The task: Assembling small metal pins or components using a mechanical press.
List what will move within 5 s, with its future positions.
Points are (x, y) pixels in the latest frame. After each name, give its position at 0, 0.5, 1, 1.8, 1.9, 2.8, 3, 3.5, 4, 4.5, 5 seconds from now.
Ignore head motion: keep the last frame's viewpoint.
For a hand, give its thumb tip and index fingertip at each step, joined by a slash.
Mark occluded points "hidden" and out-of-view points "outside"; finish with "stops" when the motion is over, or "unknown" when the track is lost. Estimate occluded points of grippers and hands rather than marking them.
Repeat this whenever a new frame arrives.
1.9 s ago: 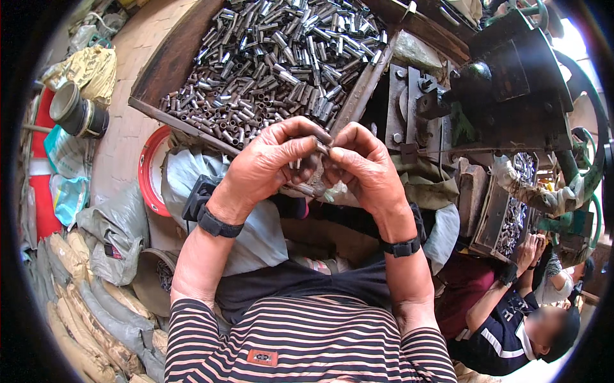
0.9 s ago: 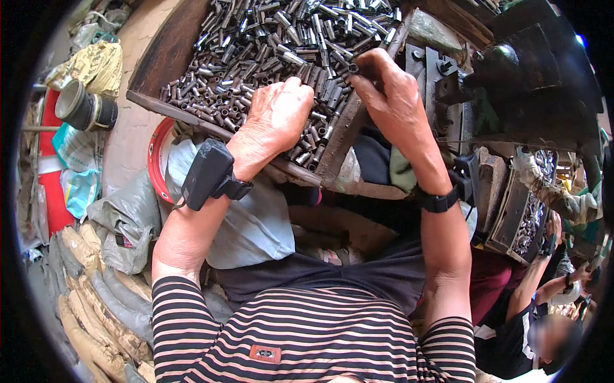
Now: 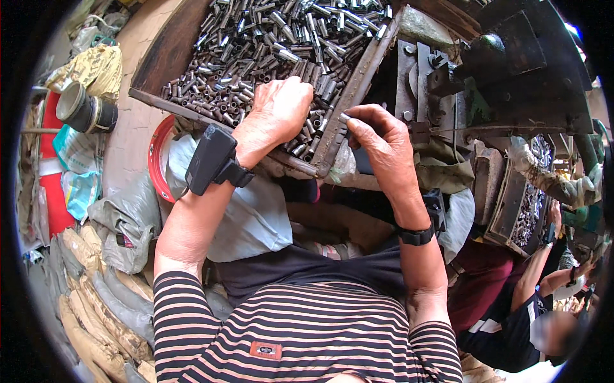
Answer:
cloth-wrapped green press handwheel: (570, 189) (570, 189) (570, 189) (570, 189) (570, 189) (570, 189) (570, 189) (570, 189) (584, 186) stops
handful of assembled metal pins: hidden (293, 126) (306, 140) (354, 152) (358, 151) (397, 164) (413, 179) (409, 133) (408, 86) (401, 79) hidden
shiny metal pin: (344, 118) (346, 121) (346, 126) (391, 150) (398, 150) (429, 160) (434, 170) (430, 125) (423, 74) (423, 72) hidden
short metal sleeve: hidden (312, 105) (331, 122) (378, 139) (382, 141) (421, 155) (429, 166) (424, 121) (415, 73) (416, 71) hidden
left hand: (303, 105)/(296, 99) (307, 109)/(310, 105) (319, 117)/(325, 111) (366, 129)/(371, 127) (372, 129)/(376, 127) (416, 144)/(416, 142) (431, 163)/(429, 158) (425, 120)/(421, 117) (415, 70)/(413, 71) (414, 62)/(413, 66) (433, 68)/(424, 65)
right hand: (350, 121)/(346, 118) (355, 122)/(345, 116) (359, 128)/(358, 123) (396, 154)/(406, 140) (400, 156)/(411, 143) (440, 168)/(441, 158) (441, 176)/(438, 175) (550, 214)/(551, 210) (591, 192)/(585, 171) (582, 164)/(590, 149) (574, 170)/(573, 170)

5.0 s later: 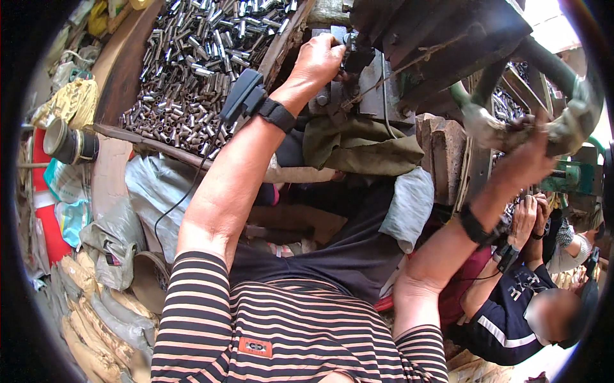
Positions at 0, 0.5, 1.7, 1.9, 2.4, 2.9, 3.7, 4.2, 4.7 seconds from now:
left hand: (345, 45)/(339, 46) (339, 44)/(336, 50) (330, 44)/(328, 51) (335, 47)/(332, 51) (317, 44)/(316, 43) (342, 47)/(341, 53) (318, 39)/(314, 53) (334, 46)/(333, 53) (343, 47)/(333, 57)
right hand: (539, 112)/(539, 113) (548, 103)/(546, 93) (548, 100)/(545, 88) (532, 105)/(531, 96) (538, 106)/(539, 97) (525, 109)/(526, 109) (552, 102)/(546, 85) (553, 103)/(548, 90) (517, 115)/(523, 110)

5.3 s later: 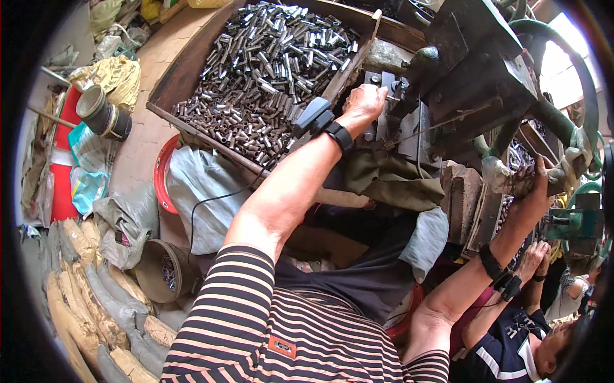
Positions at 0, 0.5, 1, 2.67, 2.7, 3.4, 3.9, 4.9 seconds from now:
cloth-wrapped green press handwheel: (555, 174) (548, 181) (544, 184) stops
shiny slotted metal pin: hidden hidden hidden (289, 131) (290, 130) (292, 128) (310, 135) (299, 145)
short metal sleeve: hidden hidden hidden (236, 116) (236, 116) (241, 113) (247, 106) (287, 141)
left hand: (387, 90)/(376, 97) (276, 93)/(270, 93) (246, 96)/(238, 92) (241, 117)/(244, 115) (232, 112)/(234, 110) (239, 110)/(235, 103) (243, 105)/(238, 104) (280, 139)/(285, 136)
right hand: (538, 163)/(538, 158) (522, 187)/(522, 179) (473, 199)/(474, 192) (298, 137)/(304, 132) (299, 136)/(305, 130) (302, 128)/(304, 126) (325, 136)/(319, 130) (313, 151)/(311, 145)

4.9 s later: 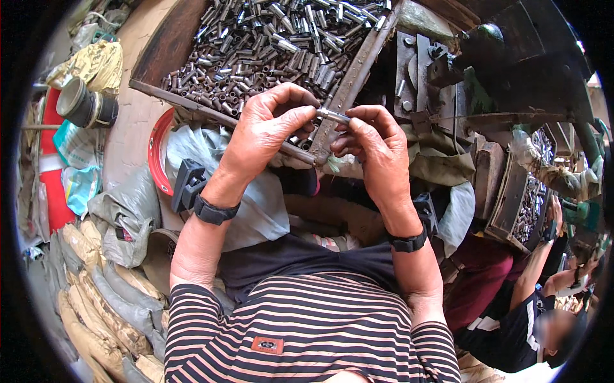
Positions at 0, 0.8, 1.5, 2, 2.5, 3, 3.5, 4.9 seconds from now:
shiny slotted metal pin: (336, 117) (336, 157) (292, 164) (294, 151) (315, 150) (317, 153) (327, 158) hidden
short metal sleeve: (320, 112) (326, 155) (280, 158) (285, 145) (301, 143) (306, 145) (317, 151) hidden
left hand: (313, 110)/(316, 105) (320, 155)/(328, 145) (266, 145)/(285, 142) (278, 135)/(285, 136) (291, 132)/(296, 136) (300, 132)/(300, 145) (314, 133)/(309, 149) (208, 93)/(226, 92)
right hand: (352, 125)/(349, 117) (350, 156)/(350, 153) (305, 164)/(303, 156) (309, 157)/(309, 152) (330, 155)/(330, 152) (332, 163)/(333, 159) (338, 169)/(341, 163) (303, 131)/(309, 104)

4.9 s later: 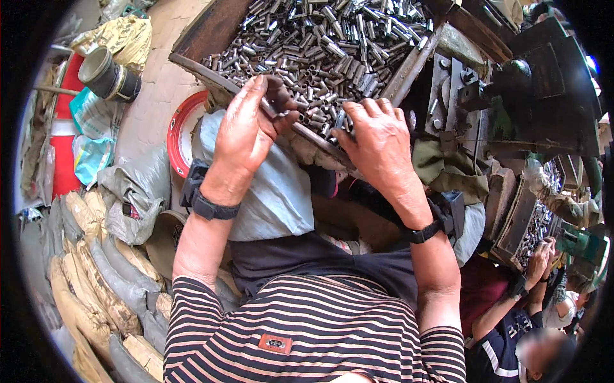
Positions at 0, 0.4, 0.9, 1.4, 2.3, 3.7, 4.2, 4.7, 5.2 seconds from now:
shiny metal pin: hidden hidden (354, 106) (372, 114) (390, 126) hidden hidden hidden hidden
short metal sleeve: hidden hidden (314, 73) (349, 103) (376, 118) hidden hidden hidden hidden
shiny metal pin: hidden hidden hidden hidden hidden hidden (403, 32) (383, 80) (372, 104)
short metal sleeve: hidden hidden hidden hidden hidden hidden hidden (329, 72) (361, 107)
left hand: (257, 80)/(275, 82) (306, 73)/(296, 65) (307, 69)/(302, 70) (347, 94)/(344, 98) (369, 108)/(367, 107) (302, 58)/(305, 60) (305, 72)/(301, 64) (322, 69)/(323, 67) (361, 115)/(366, 99)
right hand: (342, 133)/(351, 108) (341, 127)/(347, 117) (366, 116)/(364, 103) (385, 122)/(381, 112) (400, 134)/(398, 124) (408, 35)/(405, 26) (402, 37)/(405, 23) (399, 75)/(400, 72) (387, 99)/(390, 100)

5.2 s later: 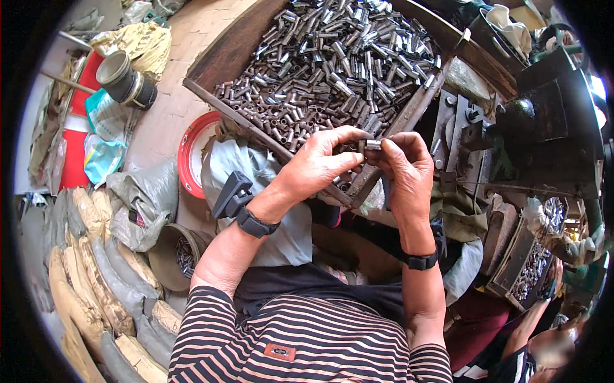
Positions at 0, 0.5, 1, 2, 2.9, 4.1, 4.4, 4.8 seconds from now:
handful of assembled metal pins: hidden (336, 161) (352, 165) (304, 119) hidden hidden hidden (304, 128)
shiny metal pin: hidden hidden hidden (391, 94) (386, 113) (383, 135) (378, 138) (374, 138)
left hand: (362, 156)/(368, 140) (348, 134)/(354, 134) (362, 146)/(365, 139) (302, 95)/(312, 95) (300, 94)/(297, 87) (299, 96)/(292, 89) (301, 95)/(293, 89) (313, 110)/(317, 104)
right hand: (387, 141)/(390, 142) (398, 144)/(397, 150) (403, 145)/(399, 151) (397, 98)/(401, 93) (401, 112)/(403, 109) (408, 142)/(402, 138) (400, 149)/(398, 142) (395, 151)/(396, 143)

